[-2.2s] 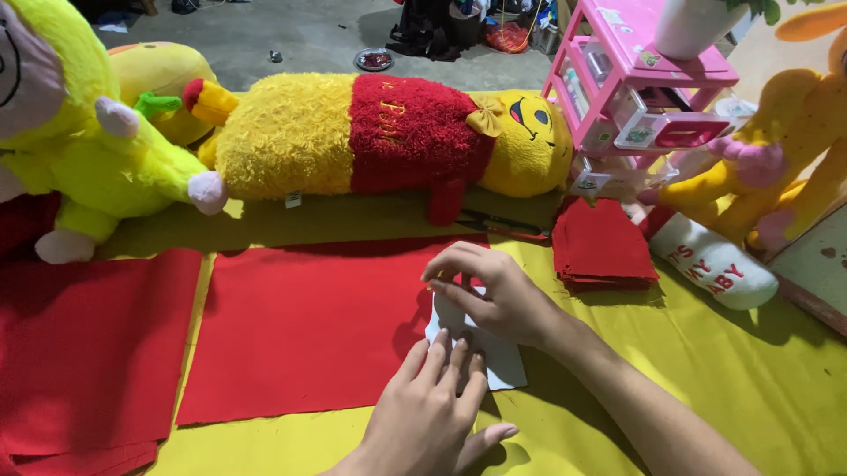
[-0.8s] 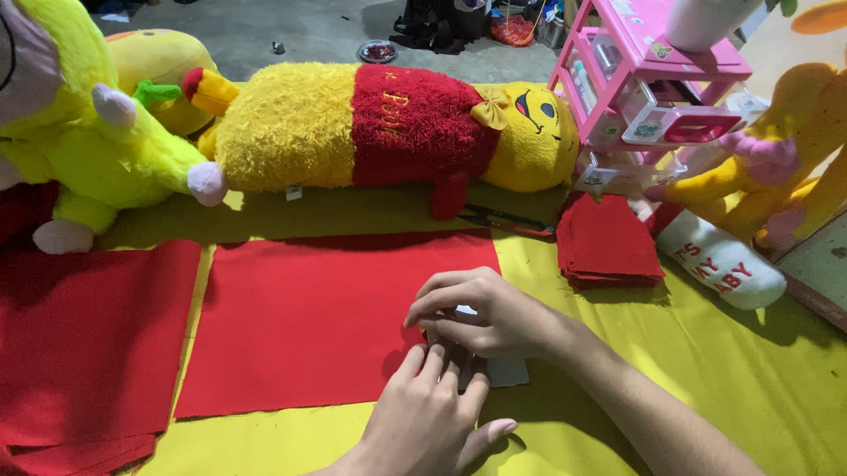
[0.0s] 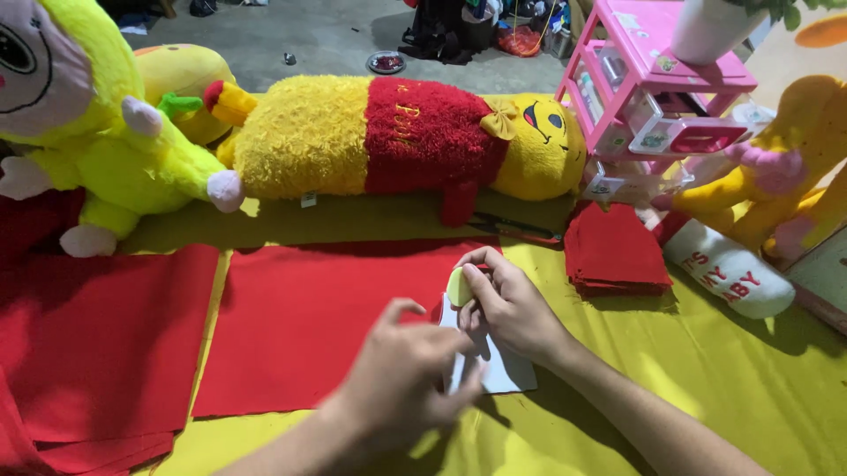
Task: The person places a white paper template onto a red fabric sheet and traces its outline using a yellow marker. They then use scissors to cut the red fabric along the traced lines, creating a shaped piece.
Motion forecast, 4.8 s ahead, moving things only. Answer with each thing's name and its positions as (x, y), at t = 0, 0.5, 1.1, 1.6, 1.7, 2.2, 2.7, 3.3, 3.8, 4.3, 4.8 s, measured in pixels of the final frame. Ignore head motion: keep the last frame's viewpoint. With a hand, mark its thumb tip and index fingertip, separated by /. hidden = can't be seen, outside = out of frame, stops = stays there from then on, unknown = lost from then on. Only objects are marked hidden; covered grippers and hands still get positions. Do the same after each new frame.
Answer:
yellow tailor's chalk: (458, 287) (450, 297) (441, 310) (431, 324) (430, 324) hidden hidden hidden hidden (477, 269) (451, 310)
left hand: (482, 366)/(461, 371) (446, 376)/(450, 289) (442, 377)/(446, 321) (439, 374)/(433, 327) (439, 375)/(432, 328) (441, 376)/(426, 329) (434, 373)/(429, 330) (436, 373)/(421, 332) (411, 349)/(418, 334) (445, 376)/(448, 309) (441, 374)/(441, 313)
right hand: (466, 267)/(462, 275) (458, 282)/(444, 281) (452, 294)/(436, 290) (442, 322)/(428, 317) (441, 322)/(427, 318) (445, 324)/(432, 324) (437, 332)/(434, 333) (436, 339)/(431, 348) (437, 339)/(424, 343) (473, 296)/(465, 252) (443, 313)/(435, 285)

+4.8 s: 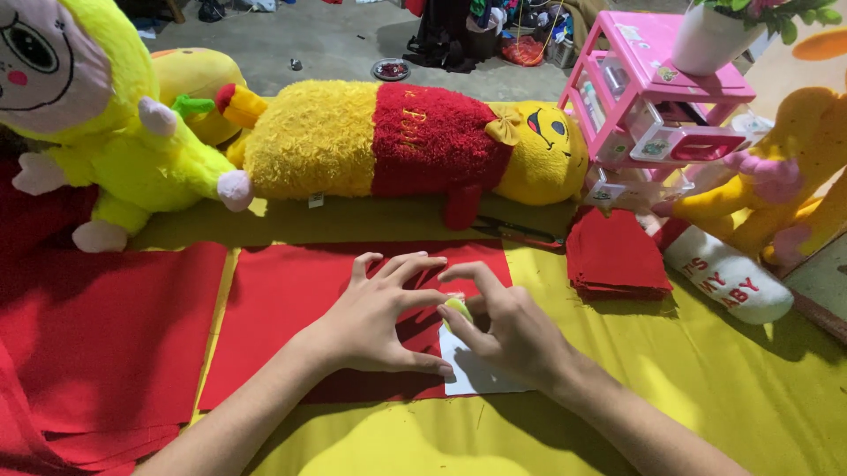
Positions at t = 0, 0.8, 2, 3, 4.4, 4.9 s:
left hand: (446, 373)/(446, 314) (441, 375)/(448, 308) (446, 313)/(436, 306) (453, 326)/(445, 308) (453, 344)/(456, 290) (454, 342)/(465, 291)
right hand: (448, 314)/(440, 285) (439, 311)/(451, 314) (436, 319)/(448, 325) (439, 384)/(451, 389) (499, 329)/(509, 298) (487, 318)/(490, 289)

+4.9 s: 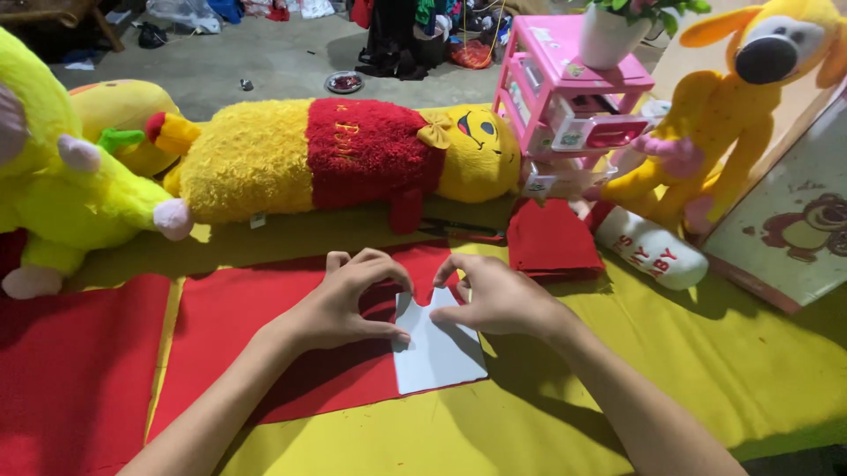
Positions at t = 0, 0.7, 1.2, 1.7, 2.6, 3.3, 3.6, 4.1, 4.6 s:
white paper template: (438, 345) (556, 229) (557, 232) (556, 242) stops
red fabric sheet: (307, 342) (307, 342) (307, 342) (307, 342) (320, 389) (323, 392) (350, 392) (366, 392) (372, 387)
small black scissors: (463, 233) (463, 233) (463, 233) (455, 239) (441, 251) (445, 285) (461, 250) (451, 256) (453, 261)
left hand: (408, 343)/(414, 293) (532, 278)/(535, 226) (535, 286)/(544, 250) (507, 250)/(520, 229) (389, 355)/(362, 293) (356, 302)/(325, 294) (352, 337)/(348, 287) (365, 319)/(345, 238) (388, 289)/(411, 284)
right hand: (437, 316)/(440, 288) (571, 199)/(577, 198) (554, 180)/(572, 191) (555, 208)/(563, 195) (473, 254)/(469, 271) (437, 303)/(435, 286) (439, 271)/(440, 252) (438, 273)/(437, 282) (433, 280)/(429, 283)

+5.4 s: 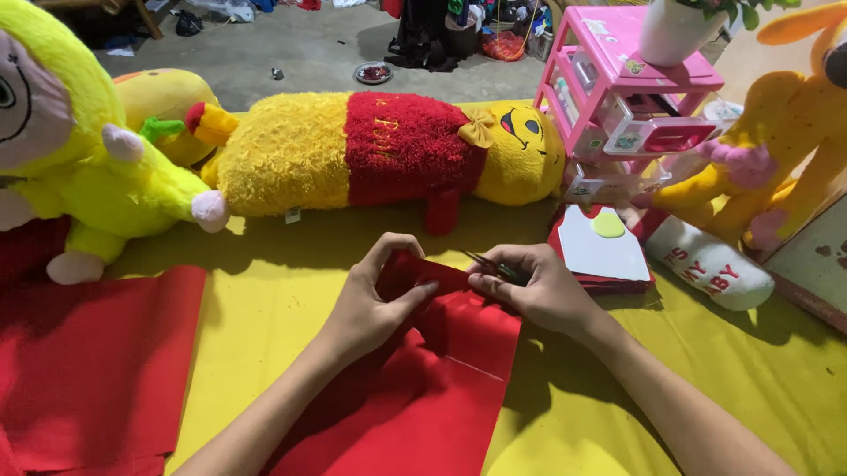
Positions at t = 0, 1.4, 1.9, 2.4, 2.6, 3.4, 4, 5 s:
red fabric sheet: (404, 394) (388, 384) (409, 383) (414, 419) (413, 408) (419, 396) (420, 407) (420, 406)
small black scissors: (496, 268) (489, 270) (481, 279) (495, 332) (505, 290) (482, 262) (480, 268) (485, 296)
left hand: (433, 289)/(426, 255) (358, 268)/(314, 222) (377, 344)/(350, 256) (367, 389)/(351, 298) (370, 323)/(317, 232) (394, 310)/(414, 307) (412, 317)/(427, 286) (424, 341)/(429, 298)
right hand: (475, 283)/(466, 280) (468, 289)/(469, 276) (469, 305)/(474, 253) (482, 359)/(487, 294) (491, 313)/(487, 284) (460, 289)/(464, 283) (470, 270)/(456, 276) (472, 295)/(459, 310)

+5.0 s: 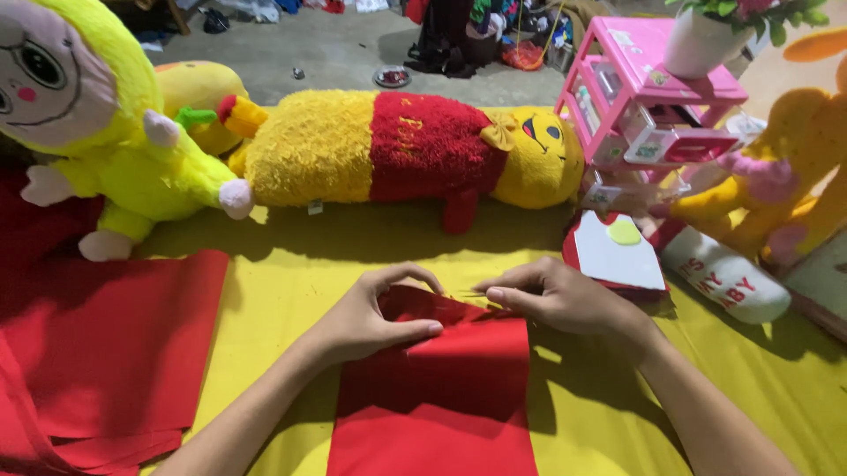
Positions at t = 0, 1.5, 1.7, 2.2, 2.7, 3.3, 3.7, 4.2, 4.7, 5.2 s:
small black scissors: (500, 294) (482, 307) stops
left hand: (438, 335)/(445, 294) (433, 326)/(435, 268) (430, 325)/(432, 265) (431, 319)/(433, 268) (438, 322)/(448, 301) stops
right hand: (488, 292)/(474, 307) (485, 312)/(467, 315) (482, 309)/(467, 317) (483, 311)/(459, 310) (486, 310)/(474, 319) (484, 309)/(465, 311) (483, 311)/(459, 305) stops

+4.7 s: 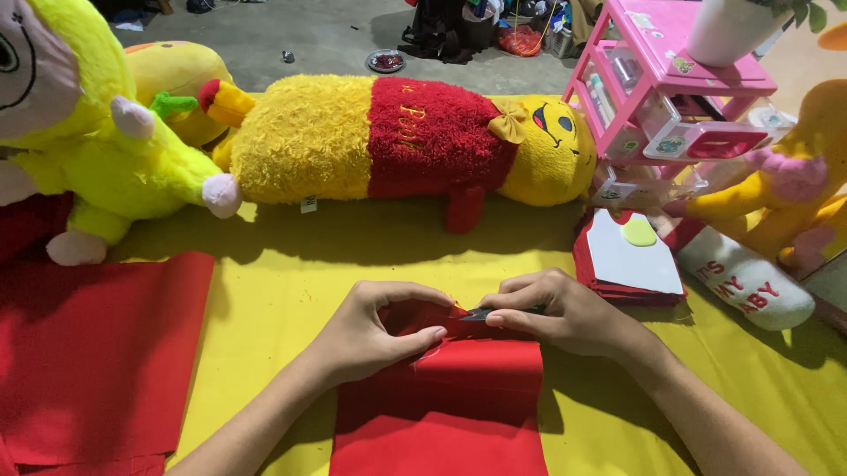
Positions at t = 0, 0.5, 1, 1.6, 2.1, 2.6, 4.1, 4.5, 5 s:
small black scissors: (486, 315) (485, 314) (486, 315) (509, 273) (494, 281) (492, 295) (475, 303) stops
left hand: (445, 333)/(457, 302) (444, 332)/(456, 303) (447, 331)/(456, 297) (440, 321)/(450, 277) (439, 314)/(444, 288) stops
right hand: (492, 318)/(462, 309) (491, 318)/(466, 311) (489, 317)/(469, 318) (505, 279)/(489, 270) (498, 290)/(482, 280) (498, 300)/(480, 283) (481, 307)/(456, 290) stops

